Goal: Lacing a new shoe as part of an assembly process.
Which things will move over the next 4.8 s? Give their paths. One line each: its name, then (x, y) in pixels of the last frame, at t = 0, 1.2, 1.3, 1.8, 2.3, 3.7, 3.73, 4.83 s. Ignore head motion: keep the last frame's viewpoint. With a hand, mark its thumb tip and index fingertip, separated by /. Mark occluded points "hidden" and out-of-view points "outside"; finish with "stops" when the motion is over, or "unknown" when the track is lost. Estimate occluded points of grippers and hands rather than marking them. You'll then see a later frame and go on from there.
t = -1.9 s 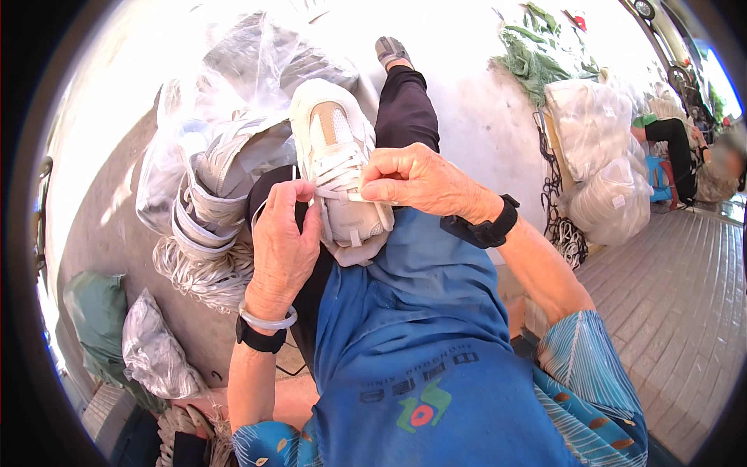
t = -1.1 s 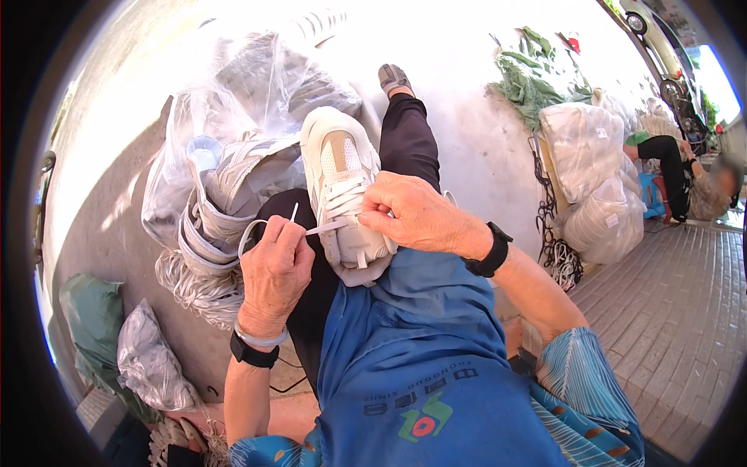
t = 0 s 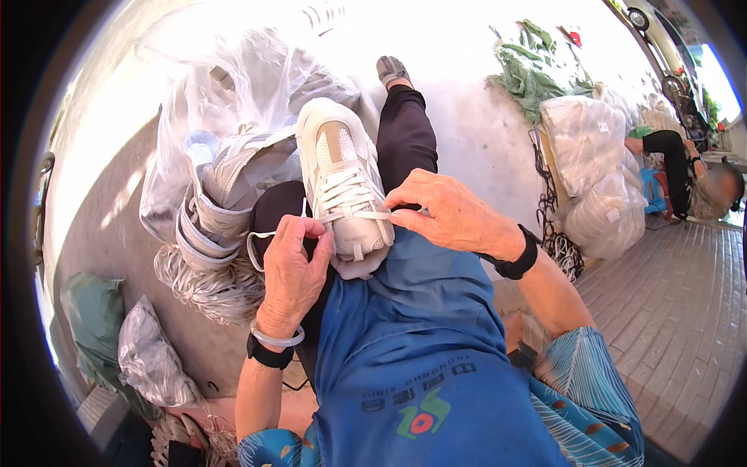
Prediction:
left hand: (326, 235)/(319, 232) (335, 237)/(321, 233) (341, 231)/(330, 222) (344, 238)/(328, 244) (347, 232)/(339, 233) (255, 244)/(249, 239) (258, 239)/(253, 235) (324, 224)/(315, 224)
right hand: (397, 213)/(393, 207) (375, 209)/(372, 205) (376, 217)/(375, 214) (390, 195)/(389, 194) (365, 218)/(359, 210) (390, 211)/(391, 201) (391, 215)/(391, 205) (376, 215)/(377, 201)

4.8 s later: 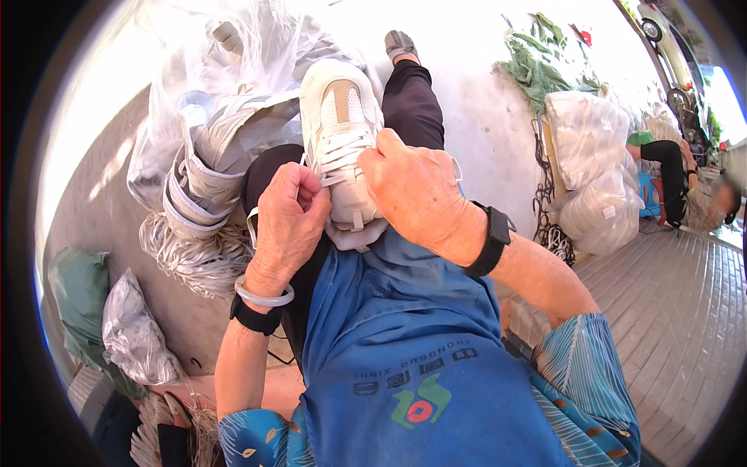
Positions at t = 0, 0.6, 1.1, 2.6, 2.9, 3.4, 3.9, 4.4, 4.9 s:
white flat shoelace: (342, 168) (343, 163) (357, 164) (352, 166) (354, 164) (356, 170) (353, 165) (344, 162) (346, 163)
left hand: (322, 190)/(314, 189) (335, 190)/(327, 182) (353, 186)/(355, 174) (352, 195)/(347, 194) (353, 202)/(341, 200) (339, 196)/(333, 192) (334, 188)/(340, 181) (334, 184)/(335, 177) (340, 186)/(336, 185)
right hand: (380, 183)/(382, 169) (374, 176)/(371, 170) (381, 164)/(376, 168) (373, 183)/(370, 169) (381, 178)/(381, 168) (394, 170)/(388, 166) (383, 176)/(374, 168) (371, 179)/(369, 170) (372, 179)/(366, 172)

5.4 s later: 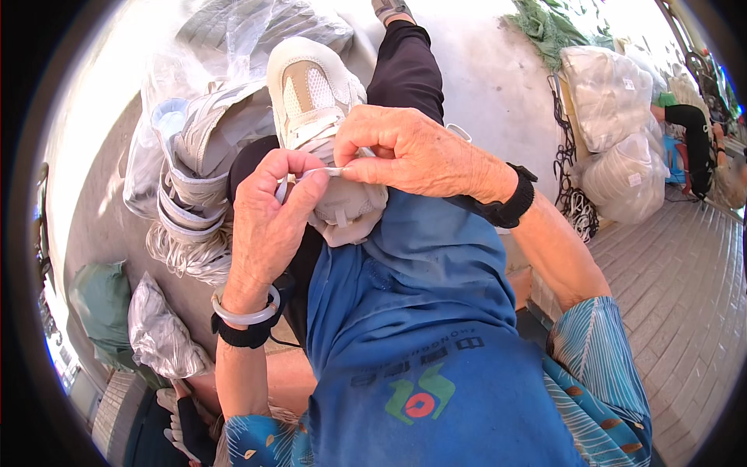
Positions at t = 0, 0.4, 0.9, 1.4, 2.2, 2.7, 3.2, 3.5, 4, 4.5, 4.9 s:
left hand: (319, 176)/(317, 177) (296, 189)/(289, 174) (243, 212)/(239, 210) (217, 228)/(213, 219) (285, 203)/(292, 196) (287, 201)/(289, 196) (285, 196)/(284, 188) (285, 192)/(283, 184) (284, 183)/(280, 179) (291, 179)/(284, 178) (291, 187)/(286, 181)
right hand: (350, 176)/(346, 169) (353, 166)/(354, 163) (356, 158)/(363, 159) (372, 159)/(372, 144) (398, 165)/(394, 157) (397, 174)/(396, 166) (436, 164)/(443, 162) (440, 172)/(443, 175) (417, 194)/(417, 187) (397, 164)/(400, 159) (388, 152)/(398, 156)

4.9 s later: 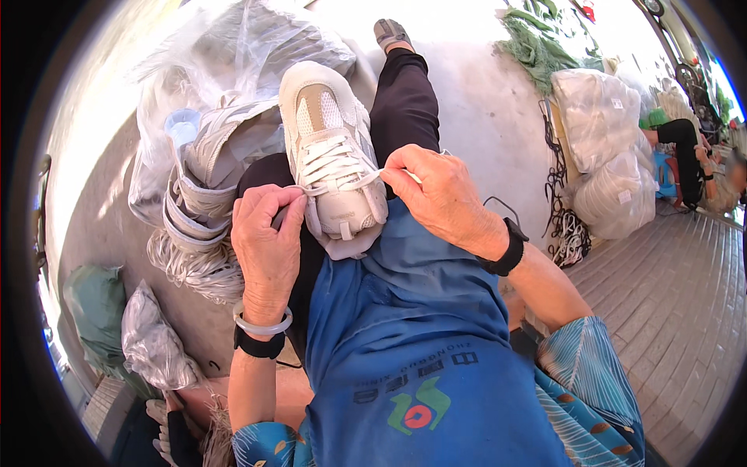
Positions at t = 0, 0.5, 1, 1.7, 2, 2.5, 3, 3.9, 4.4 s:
white flat shoelace: (336, 177) (335, 176) (336, 176) (331, 176) (334, 171) (335, 162) (337, 179) stops
left hand: (299, 201)/(294, 195) (303, 209)/(296, 189) (299, 206)/(307, 192) (404, 260)/(403, 252) (349, 200)/(347, 191) (361, 189)/(352, 184) (361, 231)/(354, 231) (296, 195)/(296, 181) (289, 183)/(303, 194)
right hand: (389, 172)/(398, 176) (382, 166)/(389, 169) (379, 167)/(390, 173) (369, 162)/(376, 165) (372, 216)/(382, 180) (375, 202)/(381, 186) (389, 217)/(383, 183) (358, 369)/(362, 364) (358, 396)/(358, 387)

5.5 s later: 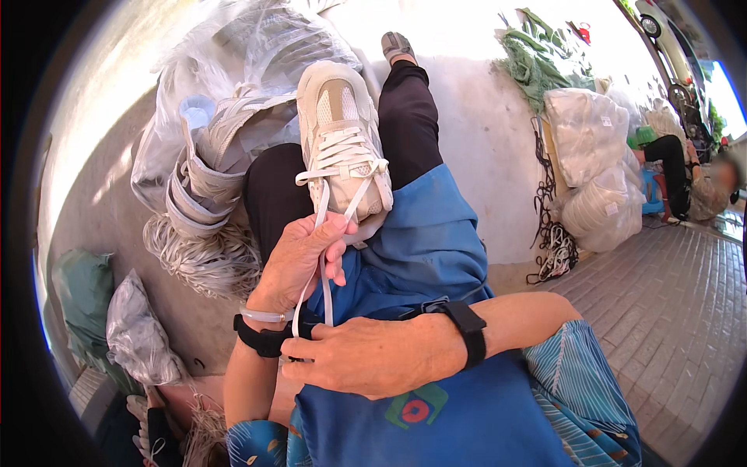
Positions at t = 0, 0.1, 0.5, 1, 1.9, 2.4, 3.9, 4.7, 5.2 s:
left hand: (341, 216)/(354, 232) (344, 219)/(353, 234) (346, 220)/(353, 238) (324, 235)/(330, 260) (374, 274)/(374, 297) (367, 309)/(358, 330) (344, 231)/(350, 237) (425, 323)/(414, 338) (339, 342)/(339, 360)
right hand: (332, 370)/(316, 361) (364, 316)/(341, 302) (389, 171)/(387, 163) (404, 168)/(406, 166) (406, 161)/(399, 157) (398, 168)/(397, 164) (316, 335)/(309, 325) (370, 226)/(361, 246) (374, 222)/(354, 214)

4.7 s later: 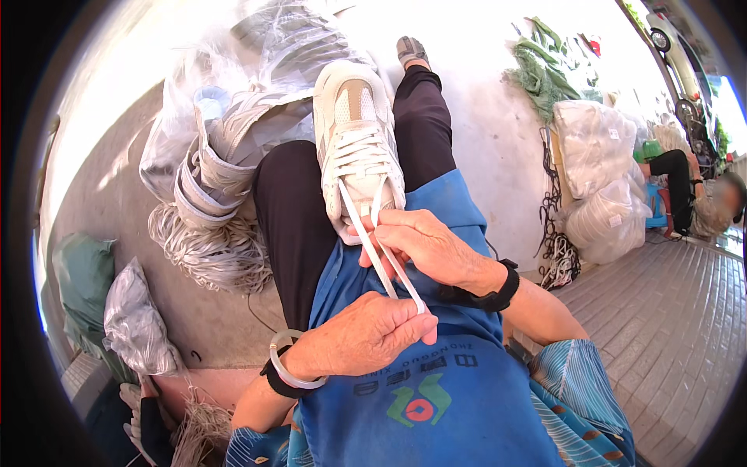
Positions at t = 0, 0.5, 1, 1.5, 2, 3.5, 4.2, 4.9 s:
left hand: (430, 322)/(418, 338) (343, 336)/(342, 356) (102, 323)/(123, 349) (112, 281)/(112, 249) (315, 177)/(315, 176) (315, 193)/(310, 214) (315, 184)/(311, 199) (322, 189)/(309, 178)
right hand: (379, 225)/(369, 245) (383, 221)/(364, 213) (424, 190)/(411, 193) (470, 156)/(462, 156) (404, 193)/(404, 183) (446, 215)/(448, 213) (433, 221)/(428, 214) (412, 175)/(417, 176)

